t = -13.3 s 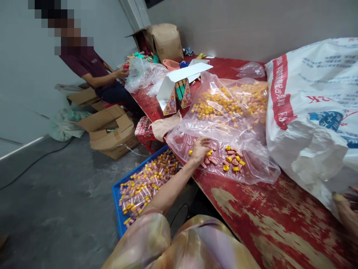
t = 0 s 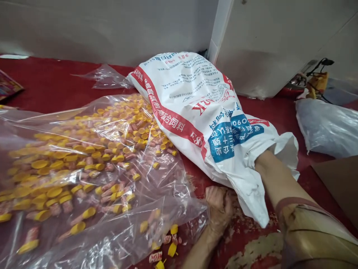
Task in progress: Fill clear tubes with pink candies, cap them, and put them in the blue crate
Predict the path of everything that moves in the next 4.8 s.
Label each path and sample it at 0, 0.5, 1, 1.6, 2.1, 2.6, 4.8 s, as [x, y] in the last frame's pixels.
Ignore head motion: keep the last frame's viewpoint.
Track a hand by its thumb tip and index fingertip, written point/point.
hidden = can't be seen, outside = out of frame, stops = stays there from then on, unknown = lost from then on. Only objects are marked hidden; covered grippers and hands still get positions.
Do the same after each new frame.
left hand: [226, 194]/[229, 199] [233, 196]/[231, 199] [259, 239]/[256, 237] [136, 231]/[137, 225] unknown

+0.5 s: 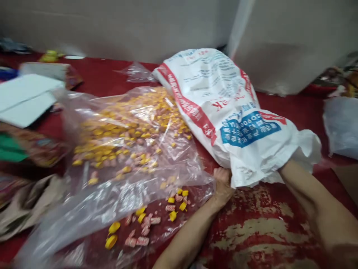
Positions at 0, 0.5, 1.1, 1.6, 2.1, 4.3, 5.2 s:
left hand: [235, 177]/[233, 180] [253, 209]/[251, 209] [157, 181]/[158, 179] unknown

